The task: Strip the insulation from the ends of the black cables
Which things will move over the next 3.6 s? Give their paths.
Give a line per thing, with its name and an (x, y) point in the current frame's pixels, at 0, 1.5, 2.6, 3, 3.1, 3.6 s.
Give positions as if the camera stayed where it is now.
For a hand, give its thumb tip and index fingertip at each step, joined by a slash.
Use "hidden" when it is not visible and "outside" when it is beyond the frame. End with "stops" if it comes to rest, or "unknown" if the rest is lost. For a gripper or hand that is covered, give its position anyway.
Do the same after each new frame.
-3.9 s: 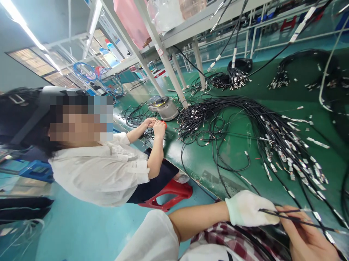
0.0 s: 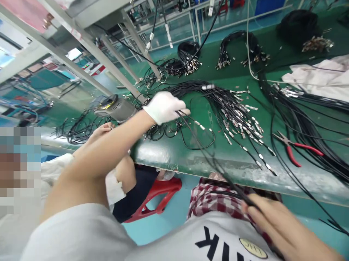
small bunch of black cables: (219, 170) (241, 192) (243, 193) stops
black cable: hidden (255, 173) (261, 175) (255, 172) (253, 172) (242, 164)
left hand: (187, 114)/(181, 113) (255, 165)/(252, 167) (251, 169)/(252, 173) (253, 173)/(254, 177) (254, 173)/(253, 177) (242, 150)/(241, 153)
right hand: (247, 219)/(234, 203) (246, 200)/(243, 186) (279, 193)/(273, 182) (266, 187)/(259, 171) (263, 184)/(256, 173) (261, 192)/(255, 177)

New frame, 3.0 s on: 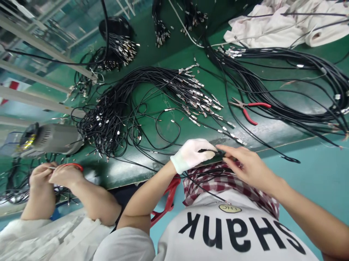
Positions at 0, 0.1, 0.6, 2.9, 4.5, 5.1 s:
red-handled pliers: (246, 109) (246, 109) (246, 109) (246, 109) (276, 161) (263, 184)
black cable: (216, 152) (214, 153) (202, 150) (201, 146) (215, 167) (229, 173)
left hand: (215, 154)/(217, 156) (215, 154)/(216, 157) (197, 136)/(199, 138) (136, 114)/(143, 110) (225, 165)/(231, 166) (231, 174)/(234, 173)
right hand: (228, 161)/(219, 149) (225, 161)/(217, 152) (225, 168)/(218, 156) (242, 149)/(229, 157) (266, 165)/(259, 157) (263, 189)/(255, 179)

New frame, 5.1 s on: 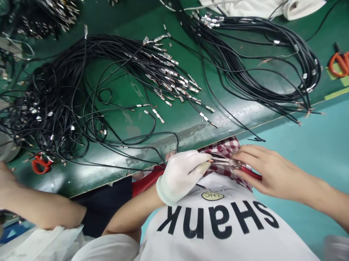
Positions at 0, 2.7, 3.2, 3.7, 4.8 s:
red-handled pliers: (239, 167) (246, 181) (244, 180) (242, 180) (246, 182)
black cable: (206, 162) (208, 178) (206, 177) (205, 177) (200, 179)
left hand: (207, 162)/(211, 161) (202, 176)/(199, 186) (202, 177)/(202, 183) (202, 177)/(202, 183) (196, 177)/(193, 187)
right hand: (239, 173)/(232, 163) (245, 189)/(241, 186) unknown

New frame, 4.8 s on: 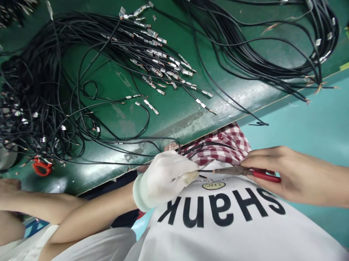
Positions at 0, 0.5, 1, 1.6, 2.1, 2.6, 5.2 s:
red-handled pliers: (250, 172) hidden hidden (251, 99) (228, 86) (237, 131) (243, 136)
black cable: (200, 171) (169, 146) (155, 130) (198, 123) (194, 124) (199, 136) (193, 149)
left hand: (195, 169)/(192, 179) (165, 147)/(165, 149) (136, 129)/(137, 127) (198, 125)/(202, 125) (189, 129)/(196, 128) (197, 138)/(199, 140) (192, 151)/(193, 158)

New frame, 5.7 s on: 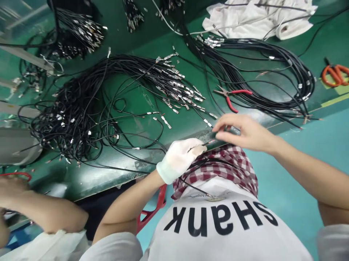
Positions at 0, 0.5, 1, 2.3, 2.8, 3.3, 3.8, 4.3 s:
black cable: (206, 143) (202, 146) (175, 154) hidden hidden hidden hidden hidden
left hand: (204, 148)/(203, 154) (183, 148)/(183, 154) (147, 147)/(151, 146) (158, 134)/(156, 134) (149, 129)/(150, 130) (108, 111)/(106, 111) unknown
right hand: (216, 135)/(214, 131) (228, 149)/(226, 152) (210, 164)/(209, 167) (218, 166)/(213, 162) (219, 166)/(212, 160) (222, 165)/(215, 157) (219, 161)/(212, 154) (210, 136)/(206, 131)

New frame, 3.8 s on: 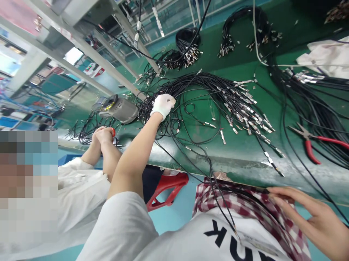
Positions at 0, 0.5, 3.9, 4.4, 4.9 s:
black cable: hidden (232, 138) (275, 218) (246, 178) (229, 164)
right hand: (280, 207)/(271, 193) (276, 174)/(273, 166) unknown

